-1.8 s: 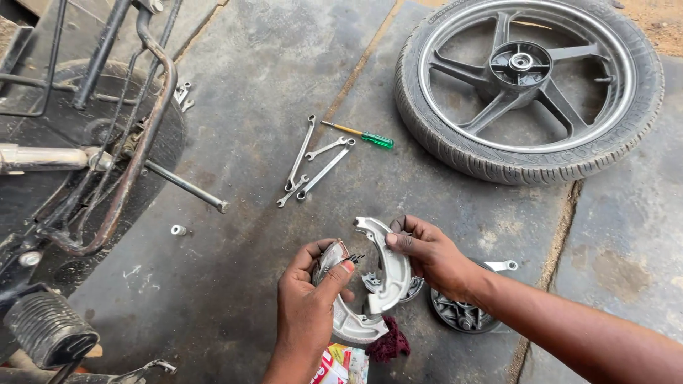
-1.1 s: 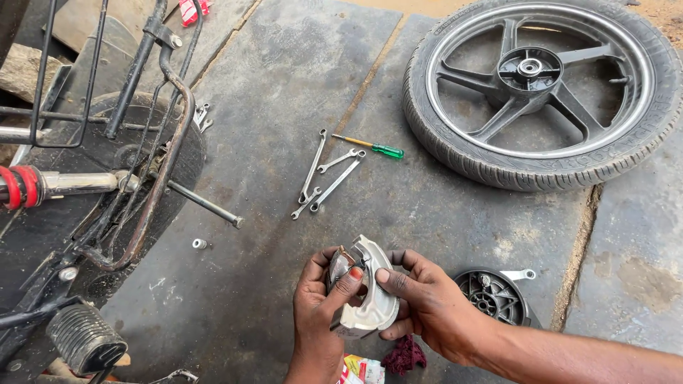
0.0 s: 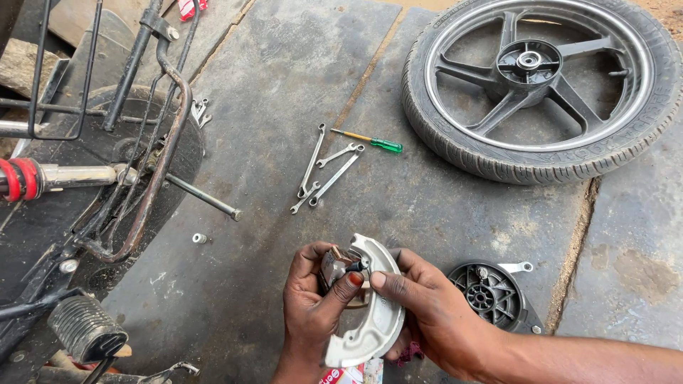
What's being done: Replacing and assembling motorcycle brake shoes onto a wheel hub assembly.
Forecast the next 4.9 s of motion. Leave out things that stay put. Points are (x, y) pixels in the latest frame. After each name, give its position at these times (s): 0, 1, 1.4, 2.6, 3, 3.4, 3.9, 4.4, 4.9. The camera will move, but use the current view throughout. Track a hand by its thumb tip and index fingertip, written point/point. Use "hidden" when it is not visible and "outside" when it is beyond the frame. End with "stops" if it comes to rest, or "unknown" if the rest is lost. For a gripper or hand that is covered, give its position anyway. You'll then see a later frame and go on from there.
silver brake shoe with springs: (335, 277) (336, 270) (343, 302) (324, 308) (332, 315) (339, 314) (338, 289) (346, 296) (361, 328)
silver brake shoe: (386, 307) (370, 302) (389, 303) (426, 293) (408, 236) (394, 248) (404, 281) (405, 278) (422, 269)
left hand: (358, 276)/(340, 252) (350, 267)/(341, 249) (352, 277)/(342, 257) (324, 258)/(312, 248) (333, 265)/(328, 258) (331, 275)/(319, 255) (354, 284)/(340, 255) (346, 271)/(337, 247) (371, 278)/(362, 256)
right hand: (377, 274)/(367, 273) (377, 278)/(372, 240) (378, 280)/(362, 254) (425, 287)/(411, 284) (420, 235)/(416, 225) (413, 250)/(399, 249) (404, 270)/(388, 265) (405, 270)/(393, 261) (394, 282)/(394, 252)

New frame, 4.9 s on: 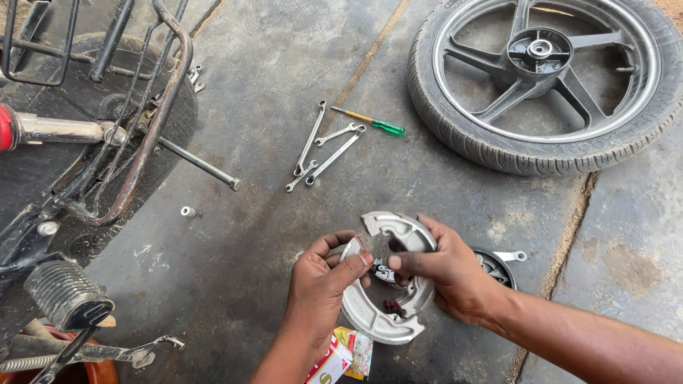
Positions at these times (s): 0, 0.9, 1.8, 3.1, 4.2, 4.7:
silver brake shoe with springs: (355, 307) (360, 298) (340, 253) (340, 314) (337, 307) (357, 313)
silver brake shoe: (420, 251) (409, 239) (382, 276) (416, 287) (381, 280) (399, 297)
left hand: (369, 257)/(360, 235) (376, 267)/(361, 242) (359, 249)/(338, 230) (356, 249)/(364, 250) (337, 246)/(345, 253) (357, 246)/(375, 261)
right hand: (392, 263)/(392, 234) (394, 248)/(393, 230) (385, 261)/(361, 267) (400, 267)/(381, 239) (392, 272)/(382, 243) (400, 278)/(379, 256)

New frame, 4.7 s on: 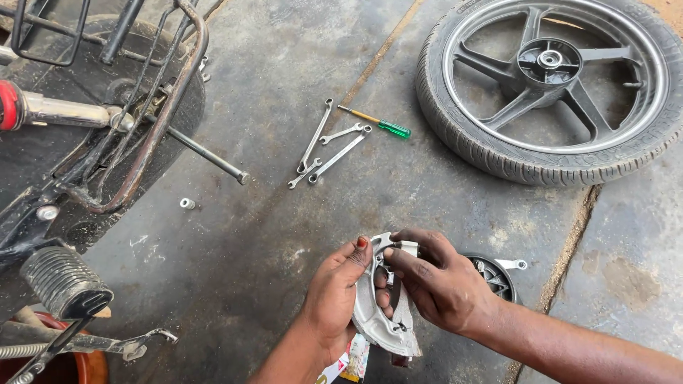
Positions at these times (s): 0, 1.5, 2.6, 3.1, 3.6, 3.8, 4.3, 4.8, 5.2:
silver brake shoe with springs: (363, 307) (360, 303) (366, 273) (445, 331) (518, 251) (495, 266) (474, 262) (468, 265) (469, 267)
silver brake shoe: (406, 293) (401, 284) (392, 211) (520, 270) (549, 261) (514, 274) (492, 267) (489, 273) (498, 281)
left hand: (366, 241)/(383, 257) (388, 269)/(374, 247) (375, 247)/(367, 222) (451, 283)/(463, 274) (535, 239)/(531, 241) (507, 260)/(492, 250) (484, 261)/(472, 250) (474, 258)/(463, 253) (476, 255)/(472, 249)
right hand: (407, 275)/(388, 252) (397, 270)/(378, 234) (421, 240)/(403, 235) (543, 284)/(448, 230) (565, 257)/(548, 239) (521, 272)/(513, 257) (491, 270)/(495, 254) (492, 275)/(496, 266) (492, 270)/(516, 256)

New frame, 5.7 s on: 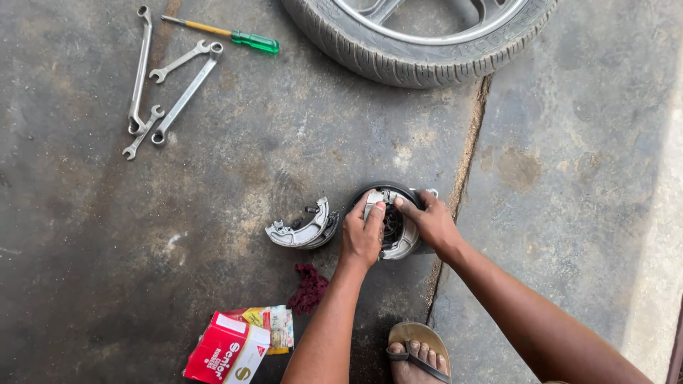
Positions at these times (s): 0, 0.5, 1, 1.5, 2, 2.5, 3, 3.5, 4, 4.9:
silver brake shoe with springs: (372, 213) (385, 219) (372, 256) (399, 272) outside (365, 371) (324, 374) outside (308, 199) (282, 221)
silver brake shoe: (408, 228) (413, 235) (427, 253) (466, 270) (495, 216) (409, 129) (355, 150) (483, 257) (484, 99) (486, 166)
black round brake backing plate with lever: (384, 221) (384, 221) (398, 238) (427, 254) (405, 255) (335, 190) (307, 203) (360, 284) (396, 161) (377, 162)
left hand: (380, 202)/(384, 193) (399, 231)/(386, 218) (391, 223)/(350, 190) (407, 267)/(396, 235) (330, 235)/(435, 208) (245, 235)/(362, 153) (226, 236)/(318, 165) (124, 266)/(388, 199) (207, 181)/(423, 157) (326, 252)/(329, 135)
right hand: (398, 202)/(409, 201) (411, 216)/(426, 217) (425, 230)/(424, 216) (458, 241)/(452, 219) outside/(466, 169) outside/(415, 294) outside/(323, 304) (676, 238)/(486, 135) (562, 101)/(530, 105) (536, 169)/(467, 126)

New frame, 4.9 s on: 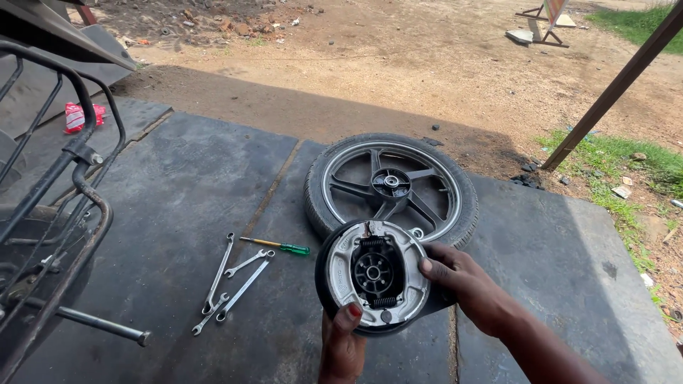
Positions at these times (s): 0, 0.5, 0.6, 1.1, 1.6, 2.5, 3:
silver brake shoe with springs: (340, 283) (345, 276) (345, 275) (415, 263) (400, 261) (317, 242) (305, 257)
silver brake shoe: (415, 267) (420, 267) (420, 266) (438, 246) (463, 249) (398, 283) (383, 301)
black round brake backing plate with lever: (374, 275) (376, 271) (376, 270) (404, 266) (419, 245) (358, 259) (342, 271)
left hand: (356, 305)/(350, 269) (364, 304)/(352, 261) (363, 304)/(356, 260) (402, 314)/(368, 234) (430, 340)/(401, 267) (321, 311)/(334, 279) (307, 331)/(322, 293)
right hand: (422, 258)/(408, 256) (418, 256)/(410, 249) (426, 251)/(412, 249) (465, 234)/(417, 251) (503, 230)/(457, 206) (419, 254)/(398, 254) (418, 258)/(385, 259)

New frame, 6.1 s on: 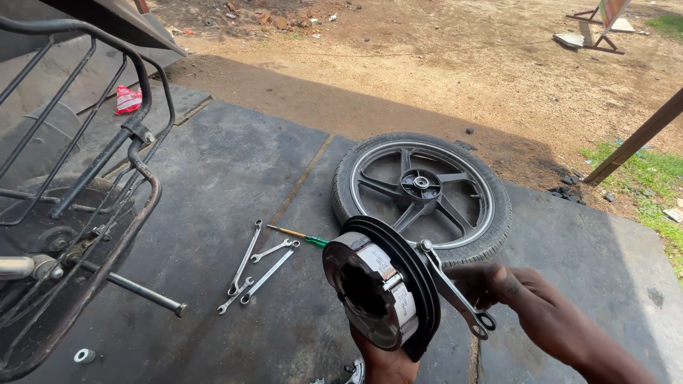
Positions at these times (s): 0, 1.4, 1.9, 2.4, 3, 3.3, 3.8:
silver brake shoe with springs: (352, 252) (388, 240) (436, 275) (453, 284) (507, 280) (499, 272) (505, 293)
silver brake shoe: (384, 325) (436, 316) (467, 302) (478, 301) hidden hidden hidden
black round brake backing plate with lever: (397, 284) (399, 269) (420, 275) (432, 276) (470, 280) (466, 277) (474, 292)
right hand: (486, 268)/(450, 282) (495, 274)/(450, 245) (515, 261)/(468, 257) (524, 257)/(464, 243) (519, 240)/(455, 234) (531, 241)/(459, 239) (545, 248)/(471, 248)

